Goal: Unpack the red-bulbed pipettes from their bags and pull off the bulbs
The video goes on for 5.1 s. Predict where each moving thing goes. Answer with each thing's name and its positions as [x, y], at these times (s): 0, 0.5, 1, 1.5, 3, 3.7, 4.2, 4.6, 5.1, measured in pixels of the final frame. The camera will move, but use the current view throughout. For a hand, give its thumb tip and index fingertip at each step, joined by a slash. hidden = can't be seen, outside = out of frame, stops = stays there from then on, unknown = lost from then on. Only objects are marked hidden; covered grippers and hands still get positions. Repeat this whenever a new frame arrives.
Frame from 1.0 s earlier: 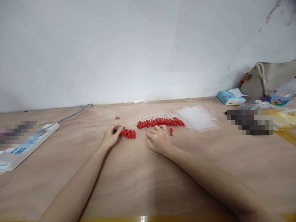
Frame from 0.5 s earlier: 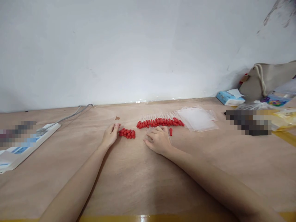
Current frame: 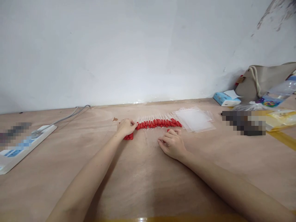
red-bulbed pipette: [137, 125] [145, 138] [148, 143] [149, 148] [123, 129] [119, 129] hidden hidden hidden
red-bulbed pipette: [139, 126] [139, 126] [139, 126] [139, 126] [139, 126] [139, 126] [134, 128] [130, 122] [145, 145]
left hand: [138, 124]/[134, 127] [139, 139]/[139, 139] [145, 145]/[146, 140] [148, 149]/[148, 148] [123, 129]/[122, 128] [116, 125]/[121, 127] [136, 129]/[132, 132] [131, 123]/[129, 126] [143, 146]/[143, 147]
right hand: [160, 140]/[160, 142] [160, 140]/[159, 128] [156, 144]/[156, 144] [157, 146]/[158, 147] [149, 135]/[147, 135] [144, 142]/[147, 138] [161, 139]/[161, 140] [162, 139]/[161, 139] [157, 146]/[153, 139]

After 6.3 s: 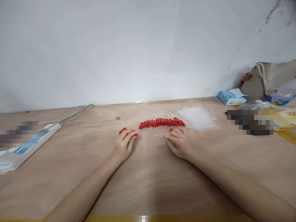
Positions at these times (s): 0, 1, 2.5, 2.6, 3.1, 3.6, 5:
red-bulbed pipette: [136, 134] [122, 128] hidden hidden hidden hidden hidden
red-bulbed pipette: [141, 125] [141, 125] [150, 143] [151, 143] [152, 149] [151, 152] [116, 131]
left hand: [133, 138]/[136, 133] [120, 125]/[123, 126] [146, 146]/[146, 144] [146, 146]/[147, 145] [150, 149]/[150, 149] [146, 151]/[147, 152] [117, 129]/[119, 129]
right hand: [168, 139]/[163, 136] [142, 146]/[145, 140] [160, 145]/[158, 132] [159, 146]/[156, 138] [158, 149]/[154, 148] [163, 149]/[158, 150] [143, 143]/[147, 139]

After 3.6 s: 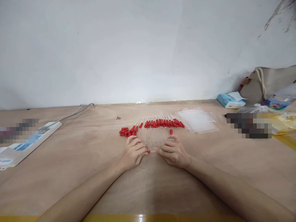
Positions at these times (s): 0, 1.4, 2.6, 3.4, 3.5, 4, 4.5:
red-bulbed pipette: [150, 152] [117, 131] hidden hidden hidden hidden hidden
red-bulbed pipette: [134, 128] [134, 128] [132, 122] [149, 142] [150, 144] [152, 150] [152, 152]
left hand: [145, 151]/[146, 152] [117, 128]/[119, 129] [131, 123]/[131, 127] [145, 144]/[144, 144] [147, 145]/[147, 144] [149, 149]/[149, 150] [148, 152]/[149, 153]
right hand: [162, 150]/[158, 150] [143, 143]/[147, 139] [164, 140]/[163, 141] [159, 145]/[157, 136] [157, 145]/[154, 141] [160, 150]/[154, 149] [162, 151]/[154, 152]

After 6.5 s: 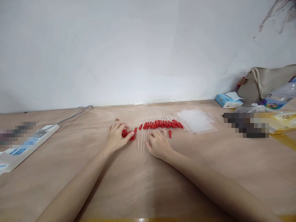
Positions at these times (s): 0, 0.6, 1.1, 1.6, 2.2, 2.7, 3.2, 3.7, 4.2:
red-bulbed pipette: [136, 129] [136, 127] [147, 141] [151, 147] [152, 152] [141, 146] [113, 122] [115, 130] hidden
left hand: [132, 132]/[128, 129] [136, 128]/[133, 131] [141, 142]/[140, 140] [149, 150]/[151, 144] [149, 152]/[149, 152] [140, 146]/[142, 147] [114, 125]/[113, 121] [118, 127]/[119, 128] [141, 151]/[140, 135]
right hand: [146, 141]/[149, 138] [167, 141]/[164, 140] [162, 147]/[162, 133] [158, 149]/[155, 146] [160, 153]/[156, 152] [167, 147]/[161, 145] [165, 139]/[161, 137] [153, 137]/[151, 137] [145, 144]/[149, 140]

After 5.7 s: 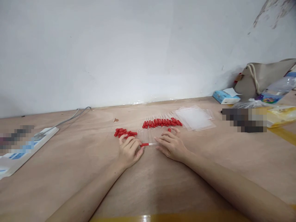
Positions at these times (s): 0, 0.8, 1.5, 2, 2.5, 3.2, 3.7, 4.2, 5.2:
red-bulbed pipette: [148, 144] [150, 152] [113, 127] [113, 131] [116, 134] hidden hidden hidden hidden
red-bulbed pipette: [144, 125] [144, 125] [144, 125] [144, 125] [144, 125] [144, 125] [145, 124] [146, 137] [151, 151]
left hand: [142, 147]/[142, 146] [147, 152]/[146, 152] [114, 131]/[111, 126] [114, 130]/[112, 130] [114, 130]/[115, 133] [116, 127]/[114, 125] [146, 123]/[143, 126] [140, 139]/[140, 139] [148, 151]/[148, 152]
right hand: [158, 146]/[155, 140] [159, 151]/[155, 150] [159, 134]/[158, 135] [150, 138]/[151, 139] [145, 145]/[149, 140] [136, 158]/[135, 145] [162, 143]/[161, 140] [162, 142]/[163, 128] [160, 150]/[157, 149]

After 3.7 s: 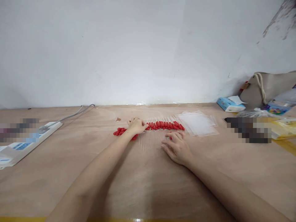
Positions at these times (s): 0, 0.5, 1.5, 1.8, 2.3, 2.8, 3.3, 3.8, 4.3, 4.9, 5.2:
red-bulbed pipette: [147, 125] [148, 138] [152, 153] [152, 153] [111, 125] [116, 131] hidden hidden hidden hidden hidden
red-bulbed pipette: [149, 126] [149, 126] [149, 126] [149, 126] [149, 126] [149, 126] [149, 126] [144, 127] [147, 135] [153, 148] [154, 151]
left hand: [149, 124]/[145, 127] [142, 140]/[142, 140] [149, 152]/[149, 153] [146, 152]/[148, 153] [111, 127]/[112, 122] [117, 129]/[118, 130] [115, 127]/[115, 124] [146, 128]/[141, 130] [141, 138]/[140, 139] [151, 149]/[152, 146] [151, 151]/[150, 151]
right hand: [164, 145]/[162, 143] [164, 145]/[166, 130] [161, 153]/[158, 152] [165, 152]/[159, 151] [164, 138]/[160, 136] [154, 139]/[155, 141] [148, 145]/[153, 142] [168, 137]/[169, 140] [166, 142]/[169, 128] [158, 149]/[155, 147] [160, 152]/[155, 150]

